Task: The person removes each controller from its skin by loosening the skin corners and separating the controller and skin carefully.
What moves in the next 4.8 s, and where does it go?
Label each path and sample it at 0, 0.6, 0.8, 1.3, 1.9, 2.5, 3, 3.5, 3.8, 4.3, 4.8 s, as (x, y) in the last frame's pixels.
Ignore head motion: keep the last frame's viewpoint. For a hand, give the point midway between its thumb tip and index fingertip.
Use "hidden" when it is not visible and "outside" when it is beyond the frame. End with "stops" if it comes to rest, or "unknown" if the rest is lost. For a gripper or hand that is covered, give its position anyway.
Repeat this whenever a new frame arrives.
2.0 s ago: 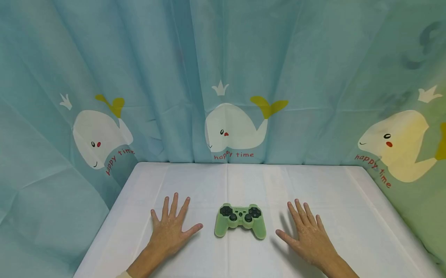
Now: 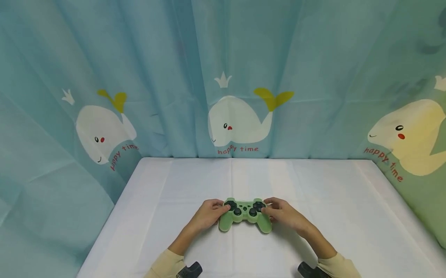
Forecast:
green silicone controller skin: (245, 214) (246, 212) (244, 212) (244, 214) (250, 217) (250, 221) stops
left hand: (228, 207) (228, 203) (228, 203) (229, 205) (249, 212) (248, 221) stops
right hand: (262, 209) (262, 205) (261, 203) (259, 208) (259, 215) (256, 212) stops

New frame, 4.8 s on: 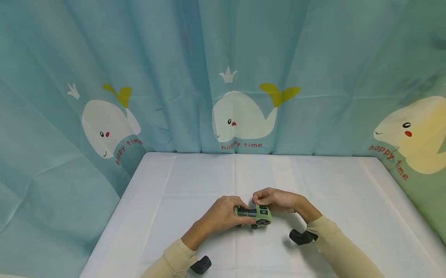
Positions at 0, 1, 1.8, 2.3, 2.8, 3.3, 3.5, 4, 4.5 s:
right hand: (256, 206) (260, 203) (263, 203) (267, 205) (268, 207) (270, 208) (271, 209) (266, 205) (265, 199)

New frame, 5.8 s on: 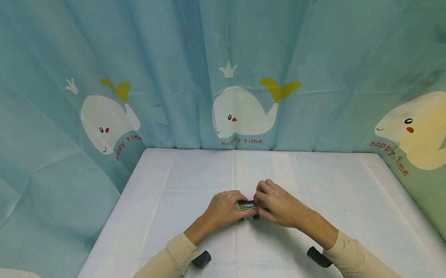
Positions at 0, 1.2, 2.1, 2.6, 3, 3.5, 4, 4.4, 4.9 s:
right hand: (257, 208) (262, 209) (269, 209) (271, 209) (269, 205) (264, 201) (264, 203) stops

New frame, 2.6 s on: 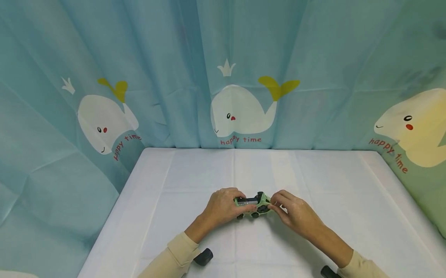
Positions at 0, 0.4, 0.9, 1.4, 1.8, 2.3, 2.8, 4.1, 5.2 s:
green silicone controller skin: (252, 211) (252, 210) (251, 210) (251, 209) (250, 210) (251, 207) (250, 208) (250, 208) (242, 210)
left hand: (251, 205) (251, 204) (251, 204) (251, 204) (251, 203) (251, 201) (251, 201) (246, 198) (233, 194)
right hand: (271, 208) (268, 204) (263, 200) (263, 202) (265, 204) (266, 203) (261, 205) (266, 202) (252, 204)

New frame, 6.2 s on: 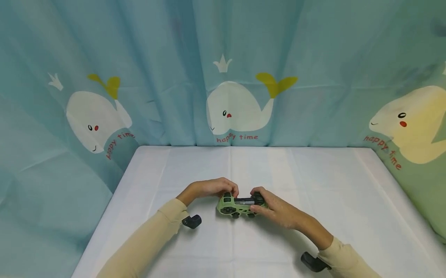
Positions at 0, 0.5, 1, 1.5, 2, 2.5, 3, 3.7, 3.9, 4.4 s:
left hand: (233, 196) (233, 200) (236, 200) (232, 198) (233, 194) (233, 188) (232, 183) (227, 185) (225, 187) (225, 190)
right hand: (250, 201) (250, 200) (250, 199) (249, 197) (242, 203) (240, 203) (240, 202) (242, 205) stops

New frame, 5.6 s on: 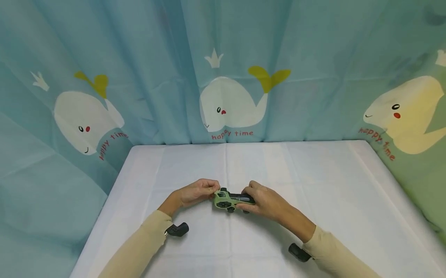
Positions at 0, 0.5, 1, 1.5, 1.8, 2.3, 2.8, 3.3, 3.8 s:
left hand: (217, 191) (225, 186) (229, 196) (227, 193) (226, 190) (219, 191) (216, 198) (216, 196) (218, 193)

